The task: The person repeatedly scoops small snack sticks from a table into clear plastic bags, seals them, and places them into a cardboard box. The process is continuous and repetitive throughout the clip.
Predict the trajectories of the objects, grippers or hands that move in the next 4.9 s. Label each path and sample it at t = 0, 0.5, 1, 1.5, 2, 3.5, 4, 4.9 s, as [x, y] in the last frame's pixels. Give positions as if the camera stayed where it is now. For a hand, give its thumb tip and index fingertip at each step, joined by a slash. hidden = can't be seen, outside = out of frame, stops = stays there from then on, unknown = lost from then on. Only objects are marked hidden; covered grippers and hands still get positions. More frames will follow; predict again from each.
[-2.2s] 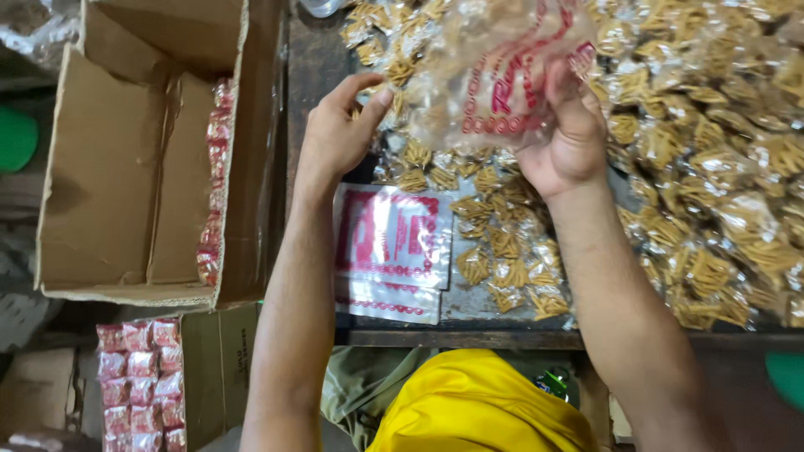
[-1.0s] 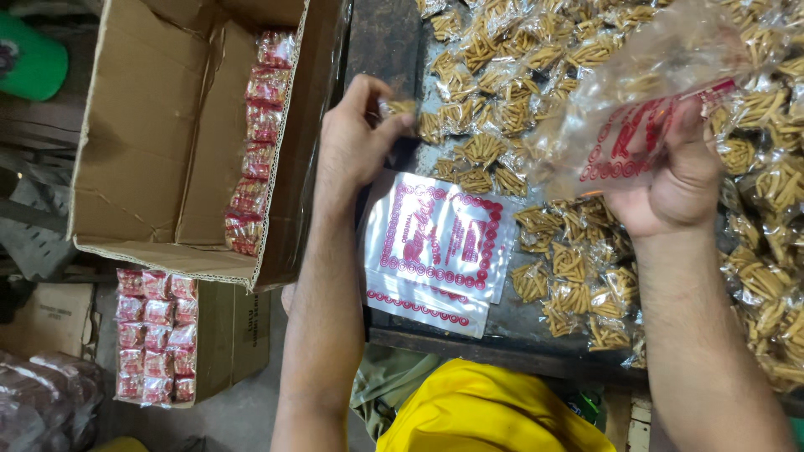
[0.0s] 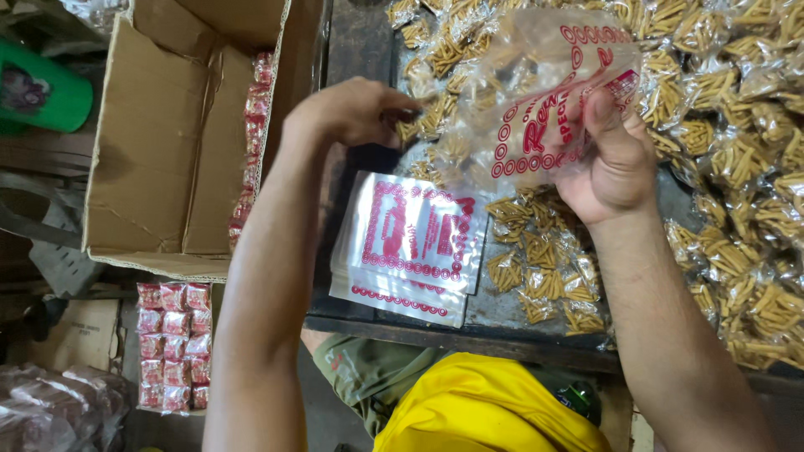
clear plastic bag with red print: [546, 100] [536, 111] [528, 114] [539, 113] [512, 140] [485, 148] [486, 173] [489, 174]
bunch of small snack stick packets: [404, 129] [388, 149] [389, 151] [346, 151] [474, 160] [499, 160] [501, 185] hidden
left hand: [392, 154]/[416, 118] [378, 174]/[397, 124] [388, 164]/[394, 137] [378, 184]/[355, 123] [469, 183]/[468, 137] [475, 189]/[457, 174] [488, 205]/[480, 173] [503, 192]/[481, 185]
right hand: [599, 106]/[582, 76] [587, 114]/[574, 122] [575, 116]/[565, 129] [574, 121]/[559, 82] [525, 147]/[531, 124] [570, 126]/[575, 119] [513, 176]/[499, 152] [509, 201]/[496, 146]

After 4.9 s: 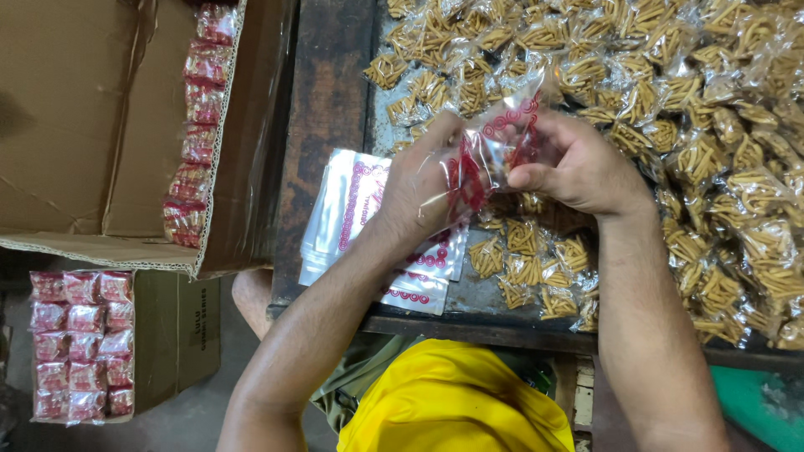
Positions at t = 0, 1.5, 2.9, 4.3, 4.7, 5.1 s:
bunch of small snack stick packets: hidden [526, 171] [518, 172] hidden hidden [500, 159]
left hand: [509, 177]/[482, 168] [518, 188]/[512, 150] [492, 170]/[494, 149] [508, 204]/[496, 180] [496, 186]/[478, 180] [494, 177]/[474, 171]
right hand: [506, 187]/[494, 129] [568, 119]/[516, 148] [560, 123]/[514, 169] [523, 133]/[508, 144] [517, 159]/[492, 135] [521, 141]/[488, 130]

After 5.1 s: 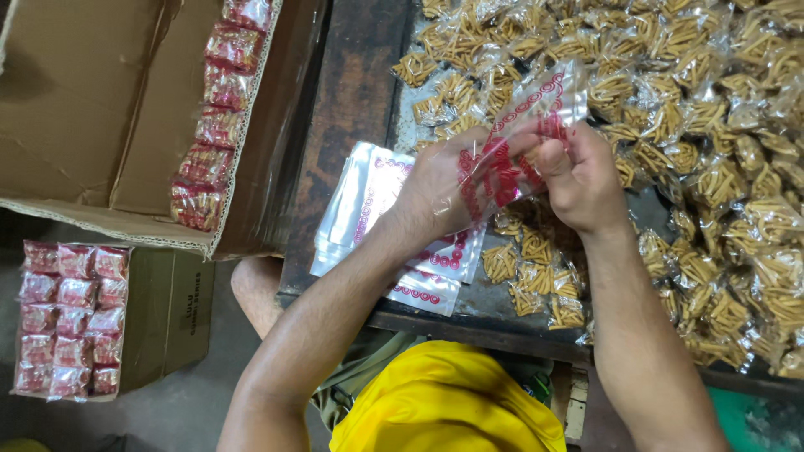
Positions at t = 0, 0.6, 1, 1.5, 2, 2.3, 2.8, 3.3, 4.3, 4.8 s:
clear plastic bag with red print: [518, 144] [515, 147] [513, 152] [519, 153] [516, 152] [521, 149] [533, 143] [523, 148] [659, 123] [665, 113]
bunch of small snack stick packets: [530, 163] [534, 163] hidden hidden hidden hidden [559, 156] [585, 149] [637, 134] [649, 122]
bunch of small snack stick packets: hidden hidden hidden hidden hidden hidden hidden [452, 108] [434, 102] [392, 27]
left hand: [523, 181]/[502, 173] [516, 175]/[502, 169] [541, 187]/[533, 157] [536, 208]/[535, 179] [521, 205]/[527, 172] [535, 201]/[529, 163] [535, 188]/[548, 154] [548, 181]/[567, 107] [442, 125]/[433, 110] [406, 44]/[386, 42]
right hand: [554, 147]/[518, 134] [570, 146]/[524, 140] [555, 156]/[521, 153] [558, 145]/[518, 145] [556, 144]/[523, 153] [569, 131]/[529, 150] [596, 130]/[540, 140] [556, 159]/[525, 158] [740, 95]/[656, 51] [737, 87]/[630, 115]

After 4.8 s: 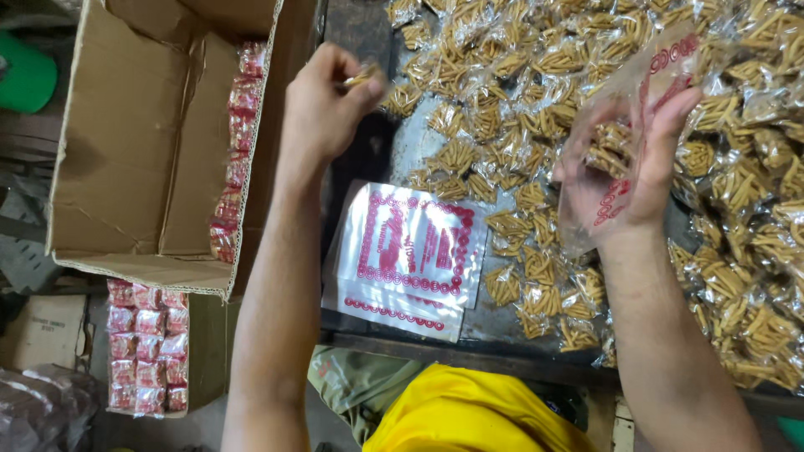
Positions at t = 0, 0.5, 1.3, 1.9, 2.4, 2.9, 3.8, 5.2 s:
clear plastic bag with red print: [624, 138] [630, 143] [612, 133] [569, 144] [540, 151] [530, 161] [532, 167] [596, 144]
bunch of small snack stick packets: [362, 79] [408, 100] [489, 172] [586, 133] hidden hidden hidden hidden
left hand: [381, 90]/[360, 91] [422, 99]/[395, 96] [495, 195]/[491, 142] [540, 177]/[538, 159] [535, 190]/[550, 144] [517, 195]/[536, 155] [530, 191]/[516, 191] [420, 139]/[423, 119]
right hand: [693, 107]/[591, 141] [701, 108]/[602, 137] [690, 110]/[593, 127] [621, 140]/[551, 149] [602, 149]/[527, 147] [529, 211]/[531, 147] [579, 148]/[534, 149] [694, 103]/[605, 114]

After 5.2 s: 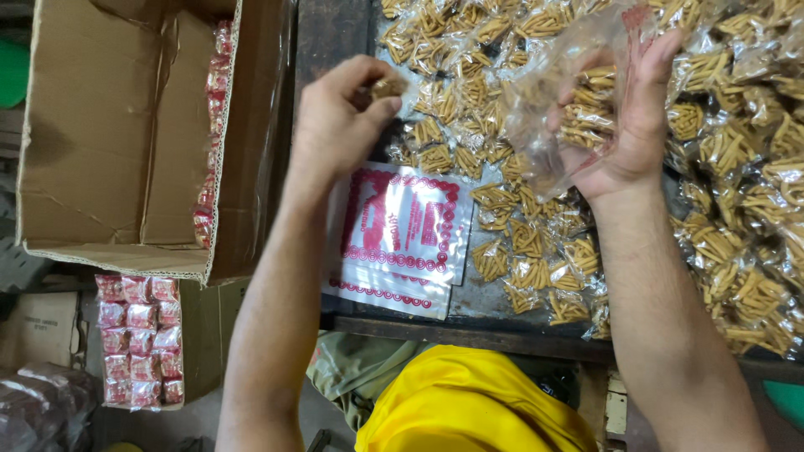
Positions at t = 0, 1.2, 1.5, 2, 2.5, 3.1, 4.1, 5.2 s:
clear plastic bag with red print: [578, 100] [556, 103] [550, 108] [550, 105] [550, 104] [543, 111] [531, 108] [501, 132]
bunch of small snack stick packets: [386, 89] [381, 98] [382, 111] [384, 107] [389, 113] [392, 130] [524, 107] hidden
left hand: [398, 108]/[400, 86] [369, 114]/[394, 102] [365, 126]/[390, 102] [377, 124]/[394, 114] [368, 136]/[401, 106] [386, 140]/[388, 137] [505, 117]/[515, 95] [491, 135]/[488, 117]
right hand: [677, 47]/[587, 69] [650, 56]/[562, 86] [644, 59]/[556, 69] [646, 55]/[561, 63] [644, 59]/[559, 61] [635, 58]/[546, 94] [599, 88]/[542, 98] [518, 163]/[499, 117]

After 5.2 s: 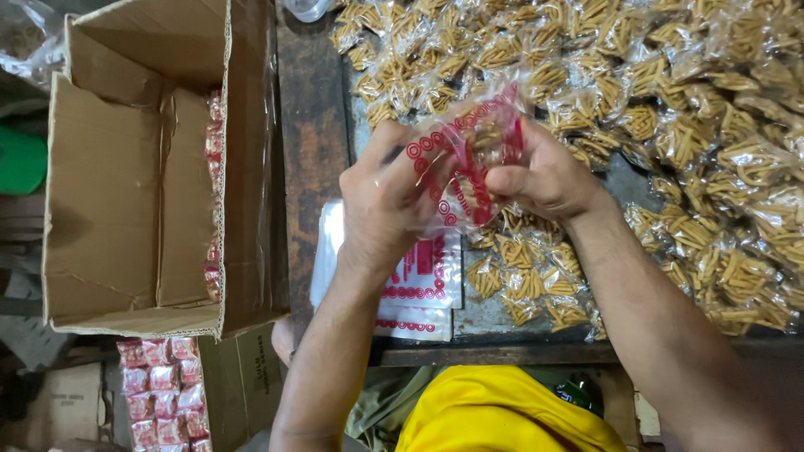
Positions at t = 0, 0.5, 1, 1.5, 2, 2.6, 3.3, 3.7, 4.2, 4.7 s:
clear plastic bag with red print: [467, 161] [459, 161] [468, 163] [467, 158] [464, 159] [469, 159] [452, 171] [463, 170] [511, 163] [532, 146]
left hand: [458, 165]/[453, 150] [455, 163]/[442, 165] [457, 166]/[449, 170] [460, 168]/[459, 157] [460, 164]/[459, 160] [457, 178]/[459, 146] [446, 163]/[439, 169] [469, 165]/[455, 168] [447, 163]/[451, 138] [399, 174]/[380, 169]
right hand: [488, 186]/[466, 147] [494, 196]/[467, 139] [498, 194]/[469, 150] [529, 130]/[469, 130] [531, 123]/[461, 114] [508, 134]/[492, 85] [509, 149]/[470, 139] [505, 131]/[455, 131] [568, 95]/[520, 136] [589, 73]/[512, 127]

